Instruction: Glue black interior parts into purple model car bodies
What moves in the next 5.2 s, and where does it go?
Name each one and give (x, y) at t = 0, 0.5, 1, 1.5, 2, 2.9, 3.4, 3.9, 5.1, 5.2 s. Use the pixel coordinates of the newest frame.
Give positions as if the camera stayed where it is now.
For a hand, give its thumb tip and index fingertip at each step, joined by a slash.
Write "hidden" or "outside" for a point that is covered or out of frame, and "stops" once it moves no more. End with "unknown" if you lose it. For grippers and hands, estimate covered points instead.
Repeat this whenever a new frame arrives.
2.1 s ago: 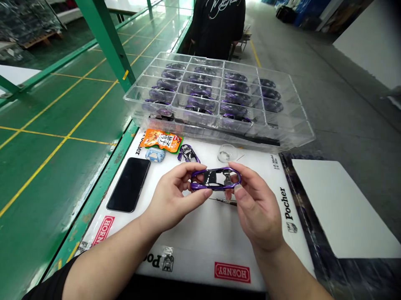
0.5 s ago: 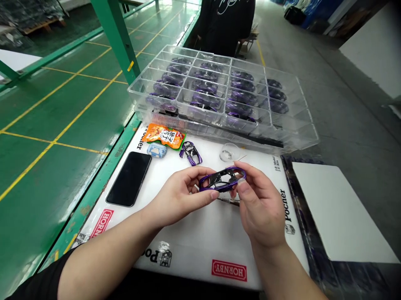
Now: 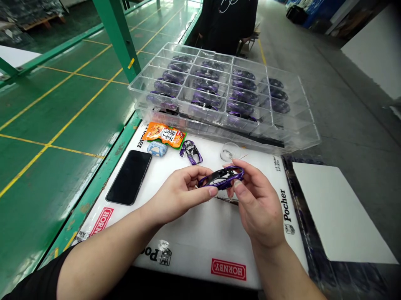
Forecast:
purple model car body with black interior: (221, 179) (226, 181) (229, 183) (232, 190) (232, 190) (219, 174) stops
left hand: (227, 198)/(217, 181) (224, 195)/(222, 187) (223, 199)/(229, 189) (227, 206)/(230, 208) (229, 213)/(229, 202) (212, 189)/(209, 167) (213, 189)/(211, 168) stops
right hand: (233, 184)/(234, 162) (227, 189)/(236, 164) (233, 190)/(240, 165) (237, 192)/(239, 177) (235, 196)/(238, 175) (228, 185)/(224, 187) (226, 186)/(223, 188) (227, 185)/(225, 190) stops

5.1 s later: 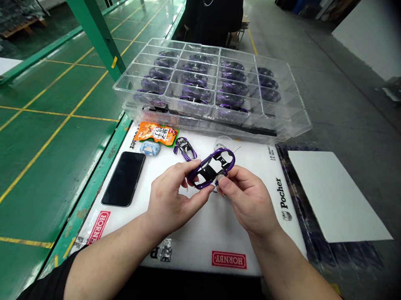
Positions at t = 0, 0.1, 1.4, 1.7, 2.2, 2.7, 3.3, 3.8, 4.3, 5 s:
purple model car body with black interior: (211, 168) (211, 168) (214, 174) (214, 174) (214, 175) (216, 175) (215, 175) (214, 178) (217, 183) (218, 182)
left hand: (208, 185)/(203, 164) (208, 185)/(203, 164) (209, 189)/(210, 171) (211, 189)/(211, 172) (211, 189)/(209, 172) (211, 191)/(209, 169) (211, 190)/(207, 167) (209, 189)/(209, 171) (211, 191)/(216, 183) (209, 189)/(217, 180)
right hand: (218, 179)/(220, 185) (218, 178)/(220, 184) (220, 175)/(225, 154) (219, 174)/(225, 154) (217, 179)/(226, 155) (227, 177)/(230, 156) (226, 183)/(230, 159) (234, 176)/(231, 159) (227, 173)/(220, 172) (229, 174)/(220, 172)

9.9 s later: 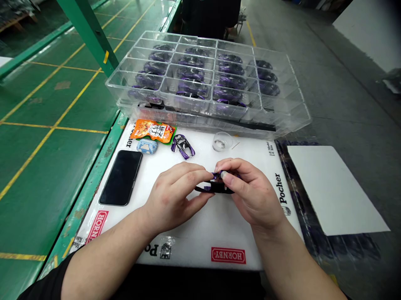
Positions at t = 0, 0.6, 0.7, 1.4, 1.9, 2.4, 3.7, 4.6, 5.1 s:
purple model car body with black interior: (216, 182) (216, 183) (216, 183) (216, 181) (217, 181) (218, 181) (223, 178) (219, 172) (219, 176)
left hand: (210, 190)/(215, 179) (210, 191)/(216, 180) (211, 191)/(216, 180) (210, 189)/(215, 179) (210, 190)/(215, 181) (210, 190)/(217, 180) (217, 189)/(225, 186) (218, 188)/(226, 180) (214, 190)/(211, 163)
right hand: (222, 174)/(220, 171) (222, 175)/(220, 171) (222, 175)/(221, 171) (225, 170)/(221, 163) (222, 171)/(219, 165) (225, 168)/(220, 163) (243, 163)/(220, 163) (222, 171)/(218, 170) (221, 171)/(216, 160)

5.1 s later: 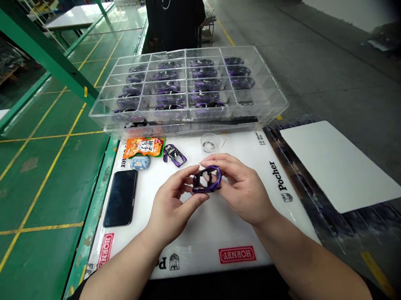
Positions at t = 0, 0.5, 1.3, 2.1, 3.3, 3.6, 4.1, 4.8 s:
purple model car body with black interior: (206, 179) (197, 178) (199, 182) (207, 197) (214, 205) (214, 201) (208, 193) (201, 183)
left hand: (206, 194)/(199, 168) (195, 185)/(190, 168) (202, 193)/(194, 176) (214, 219)/(198, 188) (219, 226)/(204, 192) (217, 225)/(204, 191) (214, 215)/(202, 185) (205, 201)/(190, 172)
right hand: (206, 175)/(199, 166) (209, 169)/(204, 164) (212, 170)/(206, 164) (209, 222)/(205, 181) (206, 228)/(204, 189) (202, 226)/(204, 190) (200, 217)/(202, 182) (207, 206)/(208, 163)

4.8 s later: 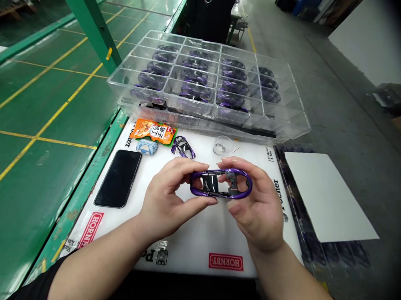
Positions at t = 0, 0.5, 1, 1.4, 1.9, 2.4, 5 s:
purple model car body with black interior: (221, 183) (215, 181) (214, 181) (212, 181) (313, 122) (288, 110) hidden
left hand: (216, 202)/(211, 169) (209, 202)/(200, 160) (202, 198)/(201, 161) (201, 194)/(197, 161) (191, 157)/(192, 151) (199, 163)/(194, 159) unknown
right hand: (228, 209)/(234, 165) (227, 202)/(238, 168) (224, 200)/(236, 167) (223, 198)/(230, 169) (310, 141)/(323, 129) (302, 106)/(302, 108) unknown

